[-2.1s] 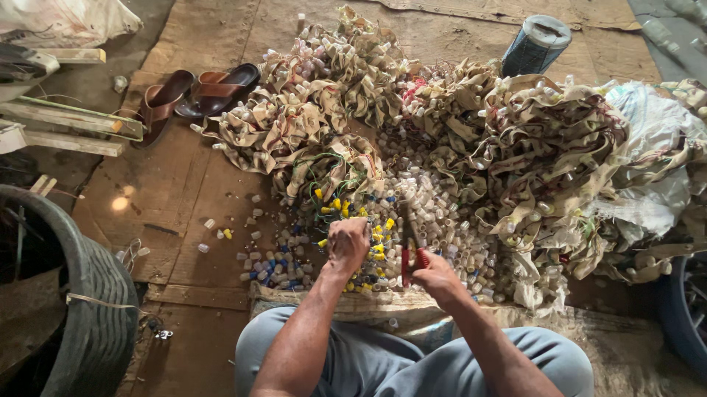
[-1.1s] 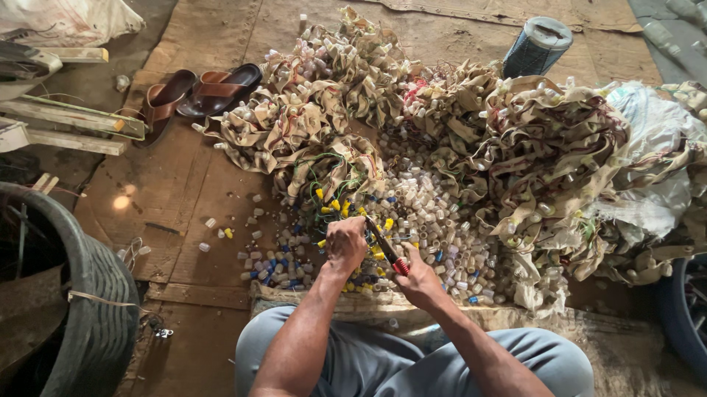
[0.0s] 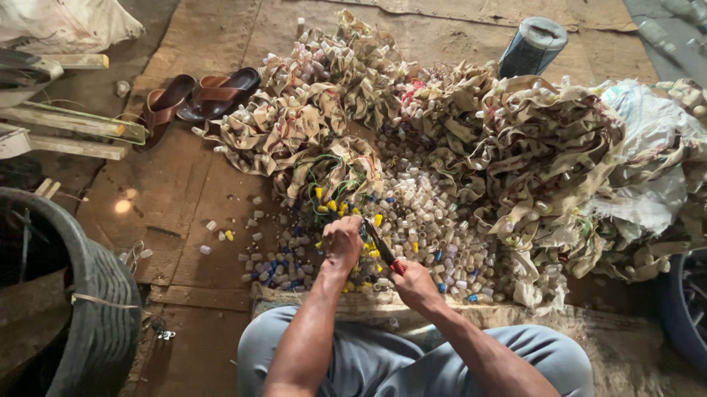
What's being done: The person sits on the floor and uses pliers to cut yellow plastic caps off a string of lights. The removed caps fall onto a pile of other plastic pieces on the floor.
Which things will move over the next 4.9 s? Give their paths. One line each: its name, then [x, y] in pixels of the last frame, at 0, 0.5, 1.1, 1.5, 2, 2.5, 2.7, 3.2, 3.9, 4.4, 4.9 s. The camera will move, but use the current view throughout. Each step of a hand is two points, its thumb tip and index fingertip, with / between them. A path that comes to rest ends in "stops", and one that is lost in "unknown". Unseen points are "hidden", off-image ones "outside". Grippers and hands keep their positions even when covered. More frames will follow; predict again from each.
red-handled pliers: [384, 250] [386, 253] [383, 252] [381, 252] [381, 251] [406, 238] [399, 241] [402, 256] [392, 261] [397, 263] [408, 259]
green wire strand: [328, 175] [328, 175] [328, 175] [328, 175] [328, 175] [328, 175] [328, 175] [328, 175] [328, 175] [328, 175] [374, 216]
left hand: [353, 231]/[356, 229] [357, 231]/[360, 226] [360, 228]/[359, 229] [360, 226]/[357, 227] [359, 227]/[357, 229] [360, 222]/[360, 221] [317, 206]/[320, 206] [338, 227]/[336, 226] [350, 233]/[350, 222] [354, 238]/[346, 229] [375, 239]/[367, 217]
right hand: [392, 271]/[390, 278] [393, 273]/[393, 272] [390, 273]/[390, 269] [387, 277]/[390, 275] [386, 268]/[391, 272] [402, 248]/[404, 258] [395, 253]/[394, 256] [398, 253]/[399, 260] [393, 262]/[406, 257] [393, 258]/[409, 251] [424, 230]/[413, 231]

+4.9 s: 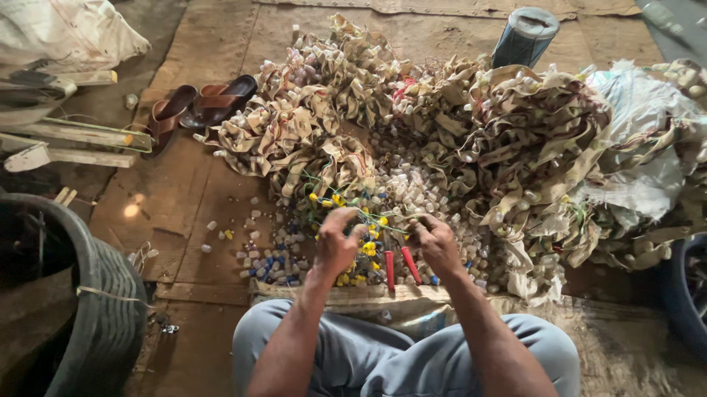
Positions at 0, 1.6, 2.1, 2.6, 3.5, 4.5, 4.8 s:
string of lights with yellow caps: [356, 237] [378, 240] [365, 237] [349, 214] [354, 207] [355, 215] [375, 224]
green wire strand: [370, 210] [474, 212] [632, 310] outside [621, 360] [604, 354] [583, 276]
left hand: [366, 230]/[358, 209] [374, 237]/[355, 210] [348, 233]/[338, 219] [337, 215]/[326, 208] [343, 213]/[330, 201] [342, 217]/[325, 201] [380, 205]/[365, 181]
right hand: [413, 219]/[403, 221] [519, 217]/[507, 229] unknown

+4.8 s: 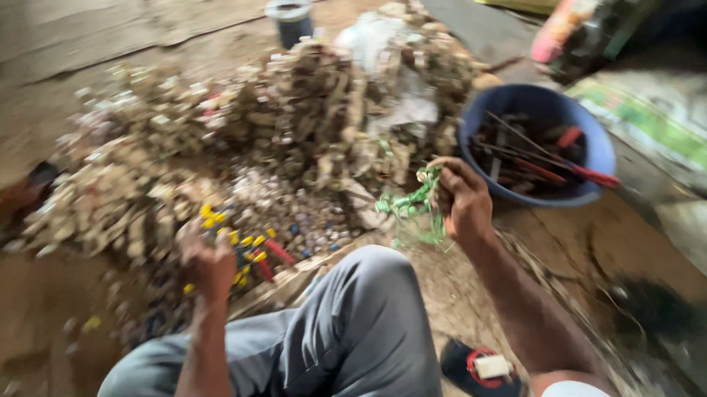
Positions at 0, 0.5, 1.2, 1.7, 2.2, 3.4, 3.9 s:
red-handled pliers: [268, 255] [268, 255] [268, 255] [268, 255] [268, 255] [274, 260] [283, 201]
string of lights with yellow caps: [230, 251] [188, 253] stops
green wire strand: [414, 203] [222, 199] [238, 247] [223, 251] [233, 250] [227, 263] [213, 264]
left hand: [225, 231]/[197, 217] [249, 227]/[237, 207] [215, 238]/[217, 233] [220, 252]/[215, 237] [220, 243]/[222, 229] [190, 241]/[195, 239] [168, 244]/[172, 244]
right hand: [445, 171]/[435, 166] [235, 169]/[223, 168] [251, 235]/[246, 228] [227, 243]/[220, 222] [238, 222]/[232, 230] [281, 249]/[290, 240] [302, 206]/[310, 208]

